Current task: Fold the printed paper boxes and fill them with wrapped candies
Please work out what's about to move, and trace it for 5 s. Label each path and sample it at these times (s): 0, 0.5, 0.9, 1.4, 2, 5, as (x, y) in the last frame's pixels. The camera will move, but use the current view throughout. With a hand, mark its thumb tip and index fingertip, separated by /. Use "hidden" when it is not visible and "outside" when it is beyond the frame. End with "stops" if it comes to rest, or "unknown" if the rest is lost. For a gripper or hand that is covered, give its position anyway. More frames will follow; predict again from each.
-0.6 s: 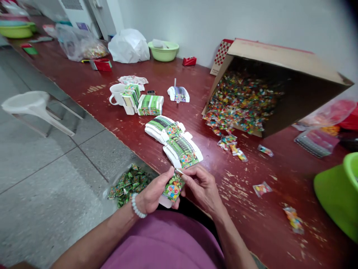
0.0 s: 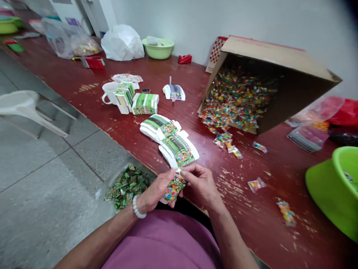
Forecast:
green printed paper box: (174, 188) (174, 190) (165, 198) (146, 189) (175, 177) (118, 222)
clear packet of colorful candy: (236, 152) (236, 152) (235, 148) (239, 156) (199, 174) hidden
left hand: (177, 169)/(186, 190) (179, 173)/(185, 168) (172, 197)/(172, 181) (145, 188)/(140, 183) (174, 183)/(181, 171) (121, 190)/(130, 195)
right hand: (181, 172)/(182, 175) (183, 177)/(178, 175) (237, 151)/(240, 152) (243, 158)/(241, 156) (207, 174)/(207, 168) (120, 229)/(121, 207)

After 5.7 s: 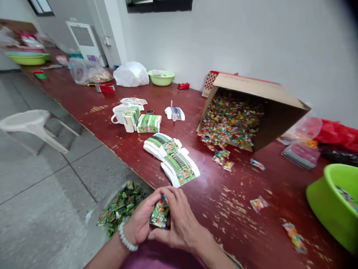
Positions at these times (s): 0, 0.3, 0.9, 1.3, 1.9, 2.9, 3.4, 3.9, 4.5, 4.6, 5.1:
green printed paper box: (181, 167) (181, 167) (181, 167) (182, 167) (170, 217) (171, 207) (175, 203) (177, 214) (180, 212) (179, 213) (175, 215)
left hand: (168, 192)/(170, 191) (167, 204)/(166, 195) (139, 191)/(137, 181) (156, 189)/(158, 175) (170, 220)/(187, 220) (171, 226)/(178, 232) (173, 219)/(180, 216) (182, 221)/(186, 233) (184, 222)/(187, 235) (184, 221)/(185, 239) (179, 216)/(182, 234)
right hand: (157, 227)/(159, 191) (155, 227)/(155, 194) (187, 175)/(198, 170) (187, 177)/(198, 169) (184, 191)/(182, 189) (175, 214)/(172, 200) (174, 230)/(171, 231) (186, 215)/(182, 202) (188, 212)/(185, 204) (188, 213)/(186, 209) (186, 210)/(182, 204)

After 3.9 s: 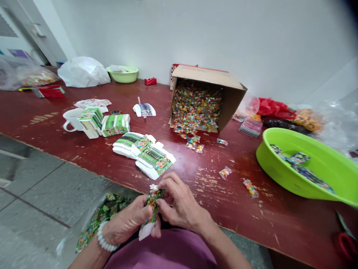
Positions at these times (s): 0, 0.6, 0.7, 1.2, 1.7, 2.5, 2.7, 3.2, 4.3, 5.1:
green printed paper box: (153, 204) (150, 201) (149, 202) (142, 207) (136, 205) (146, 211) (146, 212) (148, 210) (143, 228) (127, 243)
left hand: (155, 207)/(164, 218) (156, 207)/(164, 219) (156, 206)/(162, 223) (151, 204)/(160, 220) (142, 210)/(162, 211) (153, 225)/(168, 225) (151, 226)/(167, 224) (159, 228)/(168, 223) (144, 210)/(166, 229) (140, 215)/(163, 230)
right hand: (162, 202)/(156, 191) (164, 198)/(160, 192) (164, 199)/(160, 196) (162, 197)/(156, 193) (166, 191)/(165, 178) (165, 198)/(168, 202) (167, 199)/(167, 206) (165, 202)/(165, 201) (163, 208)/(157, 196) (154, 218)/(150, 198)

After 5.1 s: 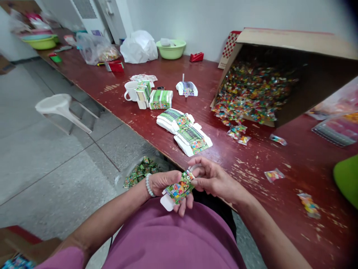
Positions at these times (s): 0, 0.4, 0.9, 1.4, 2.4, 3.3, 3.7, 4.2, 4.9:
green printed paper box: (179, 189) (183, 174) (189, 168) (187, 179) (184, 179) (173, 186) (162, 182) (186, 174) (184, 174)
clear packet of colorful candy: (244, 140) (244, 140) (244, 140) (244, 140) (244, 140) (244, 138) (243, 141) (200, 156) hidden
left hand: (182, 175)/(197, 195) (191, 174)/(193, 177) (191, 172)/(181, 149) (189, 166)/(189, 166) (189, 161)/(197, 160) (176, 181)/(174, 176) (165, 185)/(168, 182) (192, 177)/(196, 166) (191, 169)/(193, 163)
right hand: (192, 182)/(188, 166) (194, 171)/(196, 157) (198, 163)/(201, 152) (195, 164)/(196, 165) (191, 163)/(193, 169) (244, 136)/(246, 135) (246, 137)/(248, 141) (207, 154)/(207, 157) (195, 165)/(193, 167)

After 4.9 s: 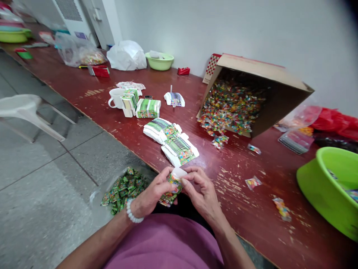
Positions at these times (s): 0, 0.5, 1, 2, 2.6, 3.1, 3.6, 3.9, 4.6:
green printed paper box: (180, 149) (180, 149) (180, 149) (180, 149) (180, 149) (186, 157) (169, 196) (169, 197) (169, 199)
left hand: (178, 185)/(181, 178) (176, 171)/(179, 169) (169, 167)/(179, 164) (171, 170)/(177, 171) (128, 173)/(129, 169) (145, 167)/(146, 160) (163, 200)/(190, 200) (164, 209)/(188, 204) (169, 211)/(187, 207)
right hand: (183, 180)/(180, 182) (179, 181)/(176, 182) (179, 180)/(176, 181) (167, 200)/(169, 175) (190, 156)/(199, 146) (197, 153)/(197, 155) (180, 170)/(178, 170) (181, 172)/(175, 166) (181, 187)/(176, 173)

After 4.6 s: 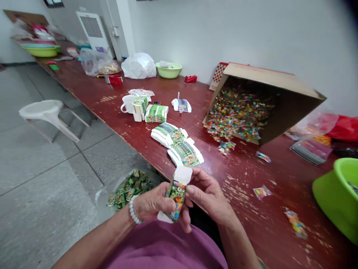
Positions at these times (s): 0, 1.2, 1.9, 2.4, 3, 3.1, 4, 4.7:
green printed paper box: (175, 198) (174, 191) (176, 198) (176, 197) (172, 197) (172, 198) (175, 196) (174, 200)
left hand: (176, 209)/(192, 208) (178, 189)/(175, 174) (173, 179)/(187, 202) (175, 176)/(191, 190) (175, 175)/(185, 186) (176, 176)/(186, 181) (174, 173)/(190, 179) (180, 178)/(186, 199)
right hand: (187, 187)/(182, 174) (182, 177)/(182, 175) (184, 182)/(184, 181) (185, 181)/(191, 182) (179, 182)/(181, 172) (179, 182)/(179, 183) (181, 185)/(182, 187) (182, 185)/(182, 187)

